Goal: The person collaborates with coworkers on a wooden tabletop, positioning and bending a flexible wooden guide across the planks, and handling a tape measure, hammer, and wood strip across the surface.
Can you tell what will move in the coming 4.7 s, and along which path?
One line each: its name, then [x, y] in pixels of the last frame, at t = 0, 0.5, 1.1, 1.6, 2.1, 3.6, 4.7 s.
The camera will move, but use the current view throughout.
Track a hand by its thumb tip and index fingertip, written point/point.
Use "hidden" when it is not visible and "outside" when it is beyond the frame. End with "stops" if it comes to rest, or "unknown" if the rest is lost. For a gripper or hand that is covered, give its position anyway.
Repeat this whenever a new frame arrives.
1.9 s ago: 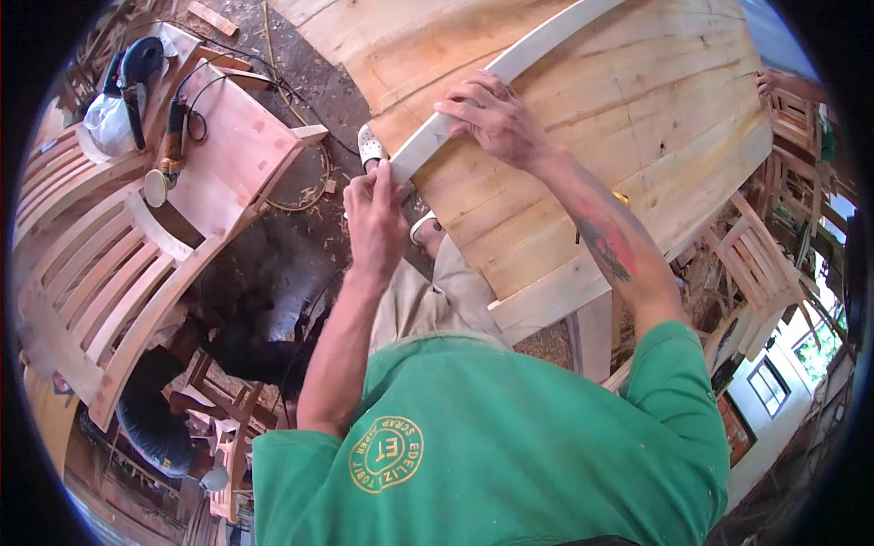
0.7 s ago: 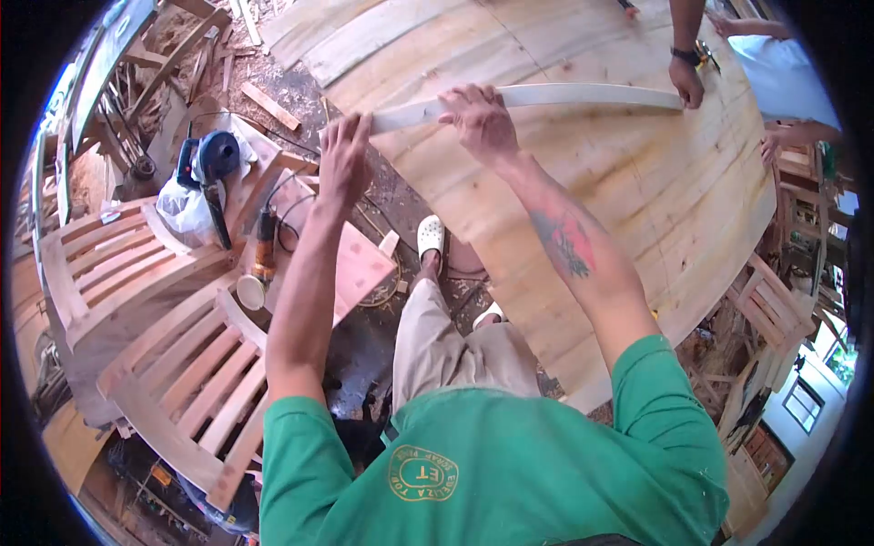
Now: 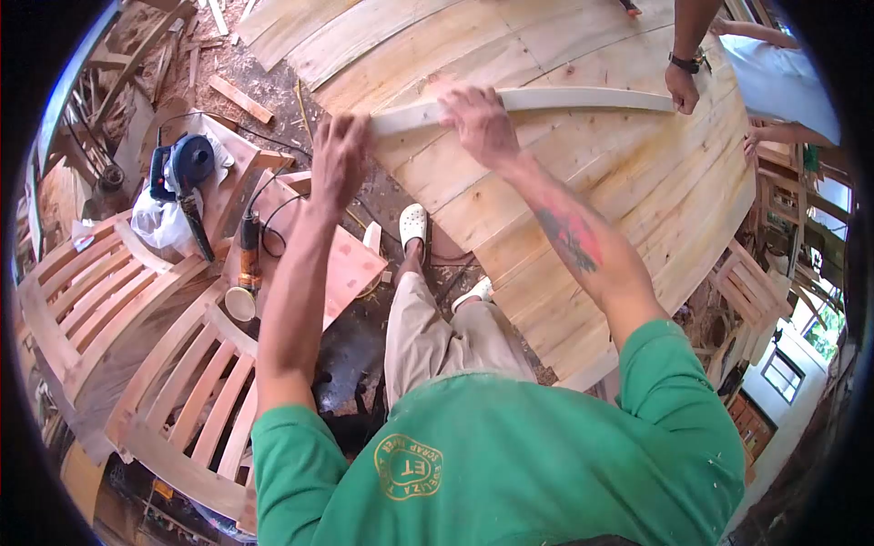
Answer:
long pale wooden strip: [526, 98] [552, 152] [570, 188] [539, 119] [562, 187] [610, 232] [622, 230]
yellow tape measure with black strap: hidden hidden hidden [615, 381] [575, 404] [597, 321] [572, 381]
left hand: [364, 134]/[367, 111] [425, 252]/[420, 231] [473, 312]/[468, 296] [388, 214]/[394, 187] [468, 310]/[465, 294] [529, 376]/[555, 355] [401, 80]/[397, 57]
right hand: [447, 108]/[440, 87] [489, 211]/[483, 194] [525, 269]/[519, 256] [470, 175]/[466, 158] [525, 263]/[518, 250] [599, 349]/[619, 343] [559, 271]/[586, 265]

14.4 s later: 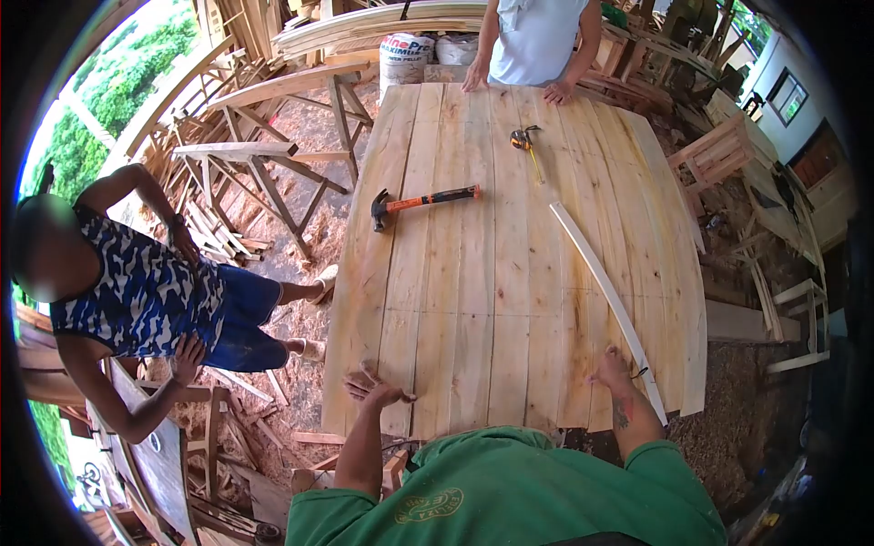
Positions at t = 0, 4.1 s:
right hand: [587, 380]/[613, 345] [591, 403]/[624, 368]

